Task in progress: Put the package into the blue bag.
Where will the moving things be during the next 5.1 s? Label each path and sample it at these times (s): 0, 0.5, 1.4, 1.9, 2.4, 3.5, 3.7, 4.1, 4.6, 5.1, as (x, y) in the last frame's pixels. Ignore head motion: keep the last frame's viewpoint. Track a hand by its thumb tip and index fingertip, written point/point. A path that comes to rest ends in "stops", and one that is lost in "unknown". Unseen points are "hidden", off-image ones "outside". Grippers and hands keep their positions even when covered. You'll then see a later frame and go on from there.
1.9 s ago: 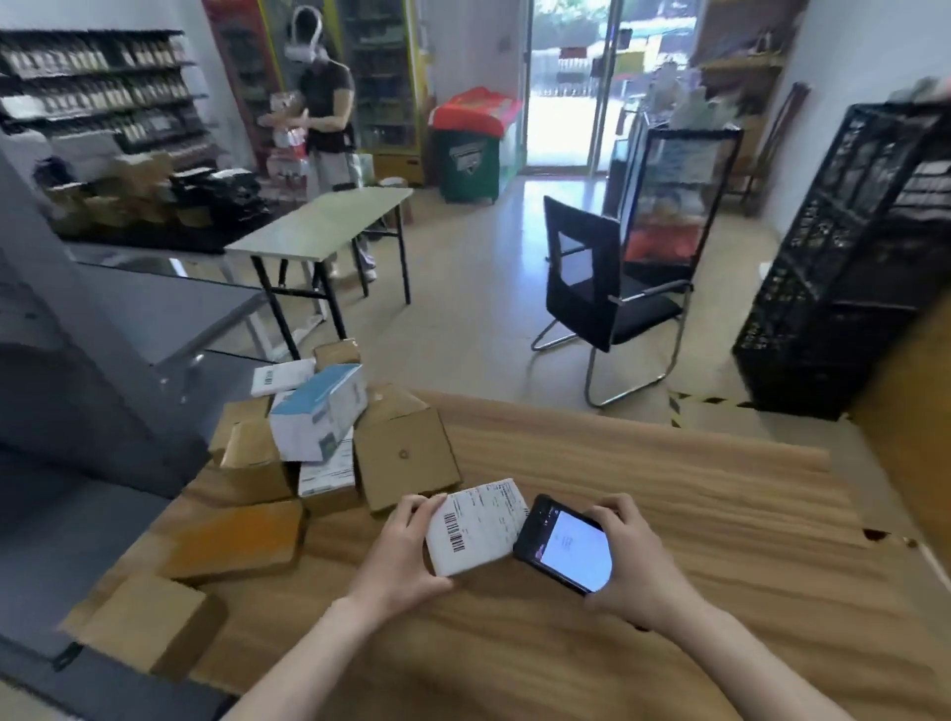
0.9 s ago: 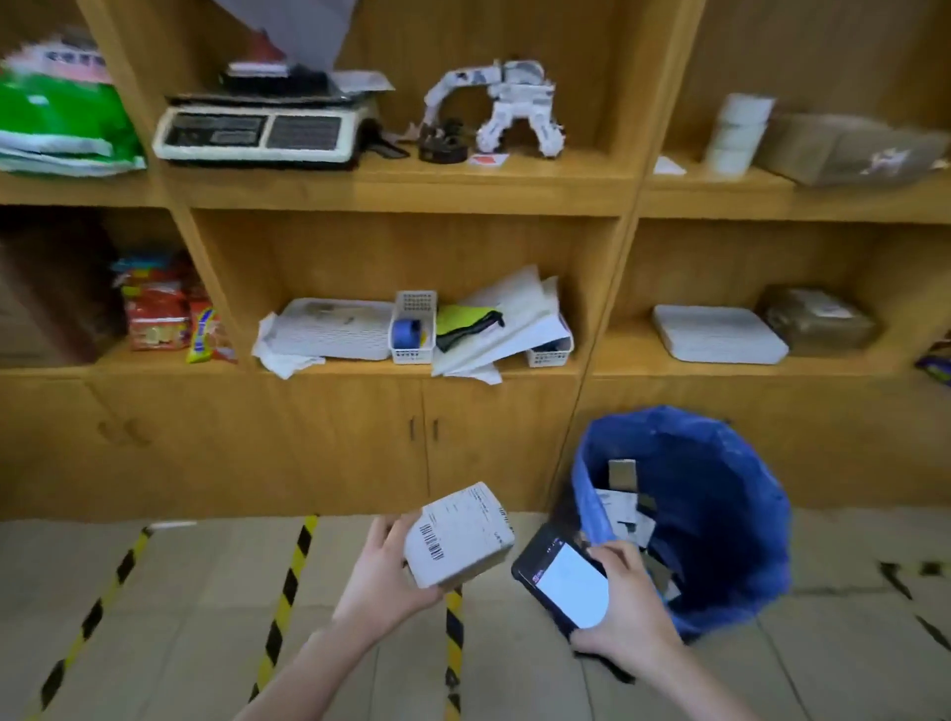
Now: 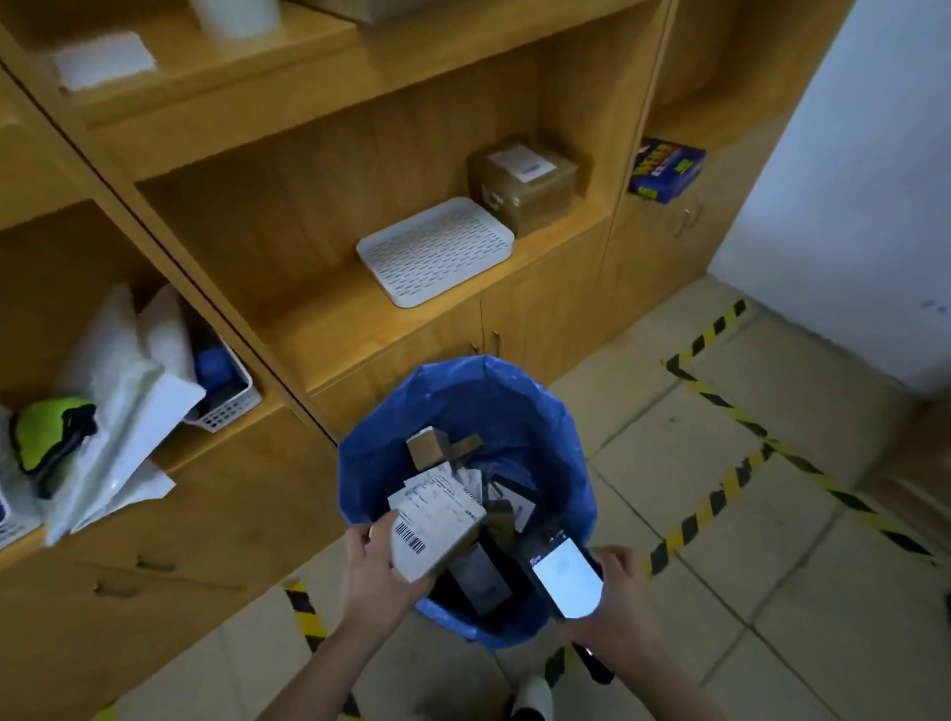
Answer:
black handheld scanner phone: (565, 575) (531, 516) (517, 497) (524, 496) (520, 491) outside outside hidden hidden hidden
small box with white label face: (432, 525) (424, 460) (490, 464) (504, 473) (504, 473) hidden hidden hidden hidden hidden
left hand: (437, 572)/(398, 509) (432, 492)/(394, 451) (494, 481)/(475, 457) (500, 505)/(489, 468) (479, 488)/(473, 454) outside outside unknown
right hand: (553, 612)/(568, 566) (517, 550)/(547, 510) (504, 513)/(532, 495) (512, 511)/(539, 494) (502, 506)/(535, 489) outside outside unknown

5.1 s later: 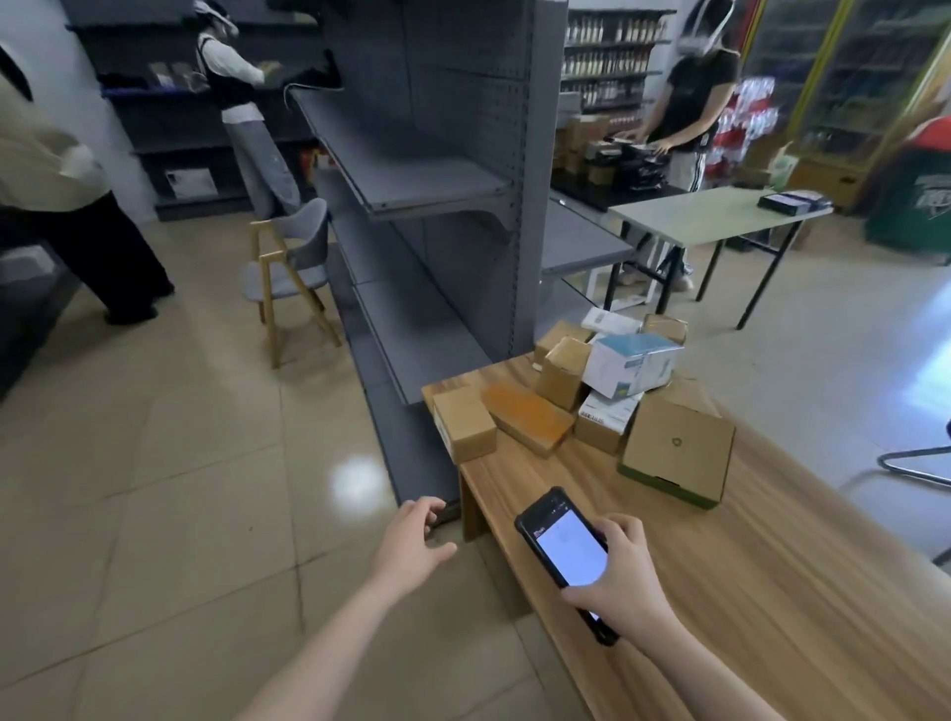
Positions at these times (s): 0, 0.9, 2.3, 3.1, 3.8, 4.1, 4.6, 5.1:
black handheld scanner phone: (569, 549) (552, 442) (544, 440) (546, 464) (570, 484) (651, 546) outside hidden
small brown cardboard box: (464, 422) (455, 402) (479, 434) (483, 434) (493, 441) (572, 472) (904, 719) outside
left hand: (458, 547)/(446, 509) (450, 452)/(500, 413) (461, 466)/(455, 401) (484, 434)/(464, 406) (493, 444)/(476, 411) (566, 486)/(555, 441) (871, 719)/(907, 660) unknown
right hand: (557, 589)/(592, 522) (541, 461)/(572, 427) (538, 461)/(558, 422) (539, 485)/(564, 449) (561, 507)/(592, 466) (634, 569)/(682, 534) outside unknown

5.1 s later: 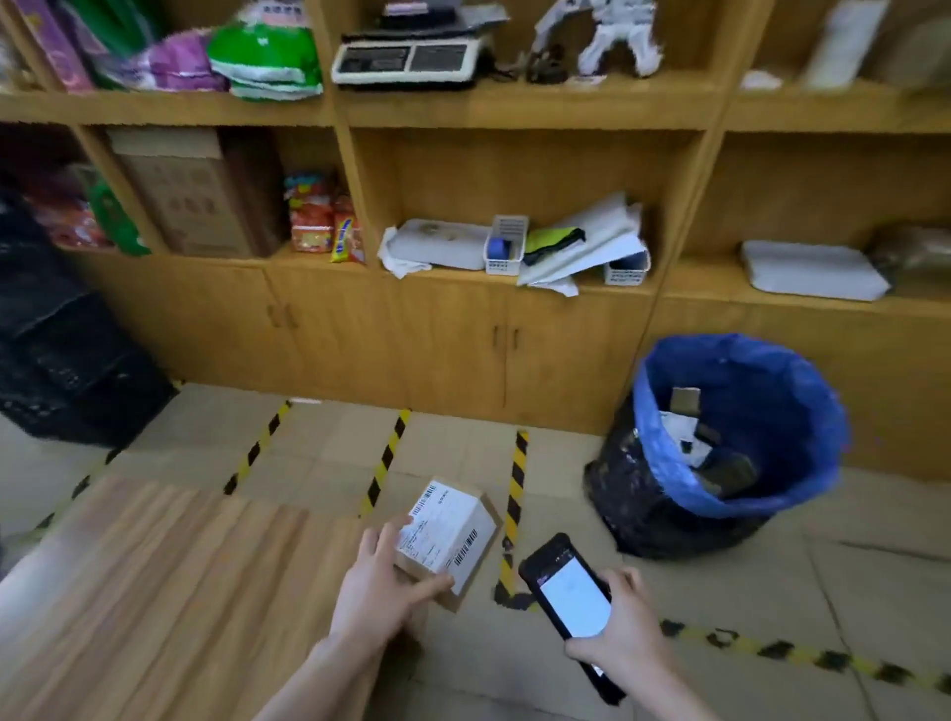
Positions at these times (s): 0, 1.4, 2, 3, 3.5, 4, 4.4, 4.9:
black handheld scanner phone: (571, 599) (848, 420) (779, 461) (767, 454) (753, 379) hidden hidden hidden
small brown cardboard box: (446, 538) (723, 422) (706, 470) (740, 502) (740, 502) hidden hidden hidden
left hand: (454, 575)/(413, 520) (770, 396)/(739, 372) (740, 454)/(717, 429) (727, 447)/(715, 424) (697, 368)/(686, 352) unknown
right hand: (563, 642)/(591, 583) (836, 427)/(863, 423) (766, 460)/(789, 465) (753, 453)/(779, 458) (741, 388)/(763, 383) unknown

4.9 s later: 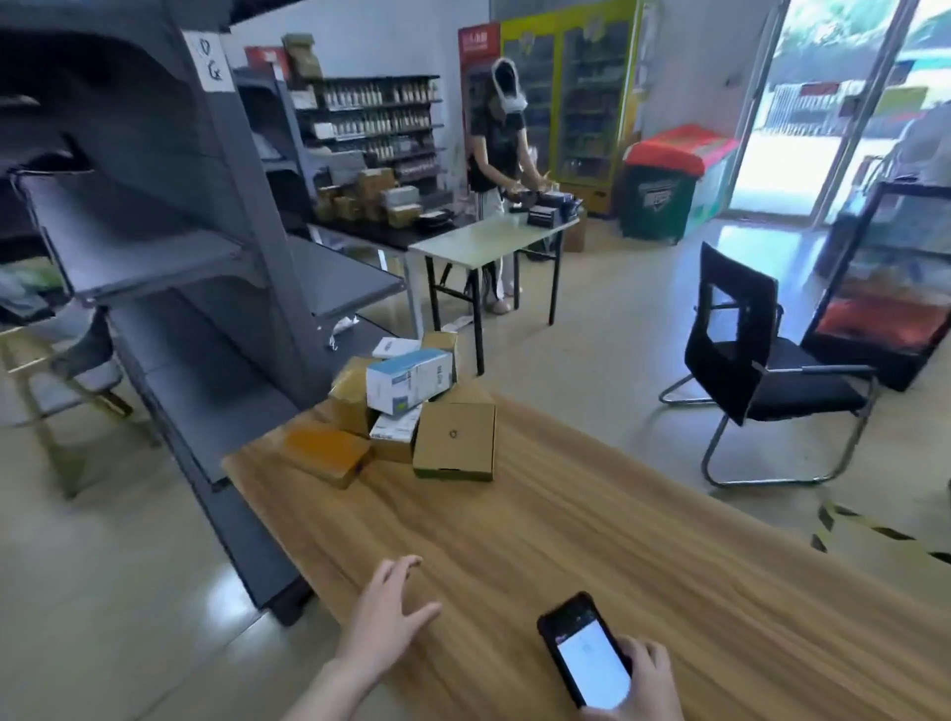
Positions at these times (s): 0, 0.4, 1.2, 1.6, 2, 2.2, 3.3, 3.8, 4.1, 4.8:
black handheld scanner phone: hidden (543, 562) (516, 489) (543, 536) (557, 578) (560, 589) (537, 528) (540, 508) (546, 518) (610, 719)
square cardboard box with green sides: (455, 440) (455, 440) (457, 448) (459, 461) (466, 504) (461, 522) (468, 522) (463, 494) (465, 488) (495, 587)

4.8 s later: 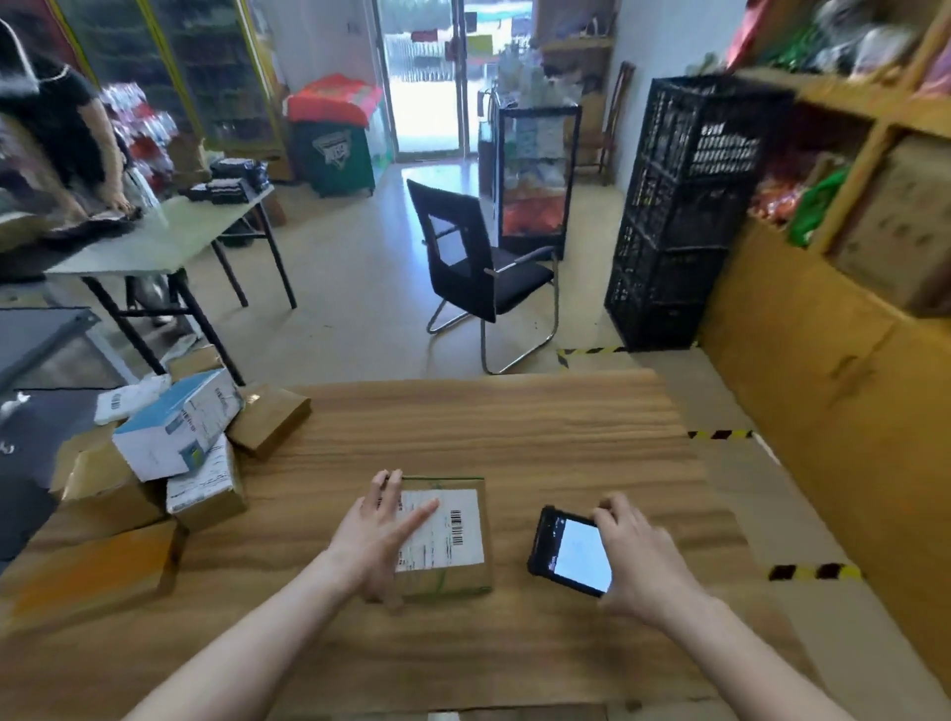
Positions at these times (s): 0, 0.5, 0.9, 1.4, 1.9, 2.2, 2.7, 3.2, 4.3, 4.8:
black handheld scanner phone: (575, 553) outside hidden hidden hidden hidden outside hidden hidden hidden
square cardboard box with green sides: (440, 535) outside outside hidden hidden outside outside hidden hidden hidden
left hand: (402, 599)/(436, 488) outside/(882, 665) outside outside unknown
right hand: (597, 593)/(589, 510) outside unknown

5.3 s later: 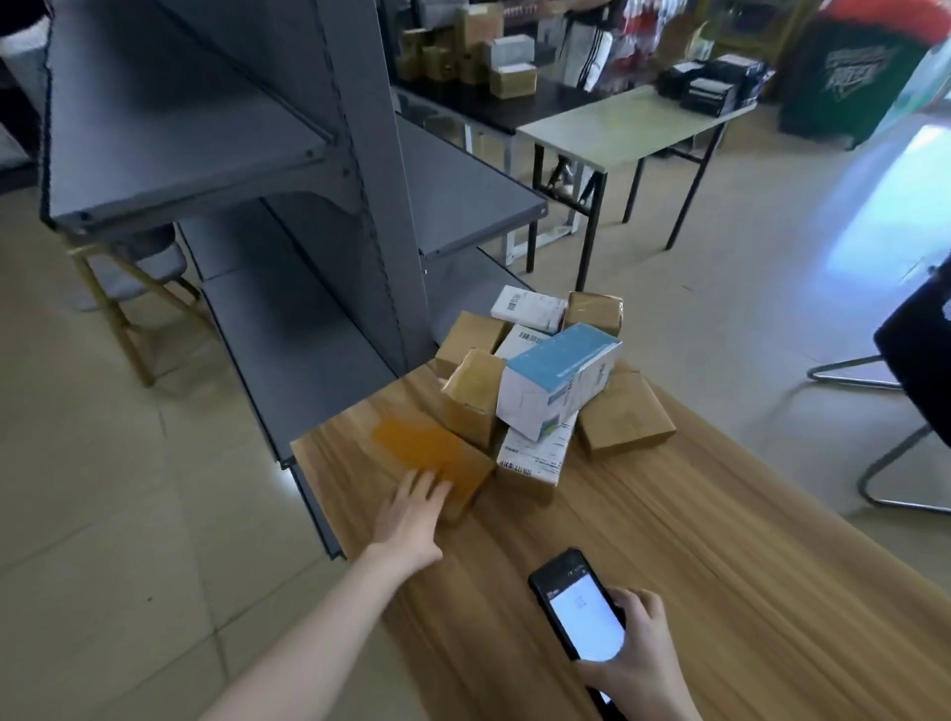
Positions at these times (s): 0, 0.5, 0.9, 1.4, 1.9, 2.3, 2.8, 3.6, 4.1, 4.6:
black handheld scanner phone: (582, 615) (547, 572) (585, 645) outside outside outside (650, 696) outside outside hidden
flat box with orange tape: (428, 459) (427, 468) (454, 554) (562, 685) (568, 632) (553, 606) (550, 597) (657, 602) outside hidden
left hand: (442, 550)/(447, 475) (439, 505)/(455, 446) (458, 607)/(489, 527) outside/(591, 654) (569, 647)/(593, 576) (540, 630)/(561, 537) (528, 674)/(518, 544) (599, 663)/(630, 548) outside unknown
right hand: (571, 664)/(602, 587) (536, 606)/(568, 545) (569, 693)/(606, 616) outside outside outside outside/(679, 656) outside outside unknown

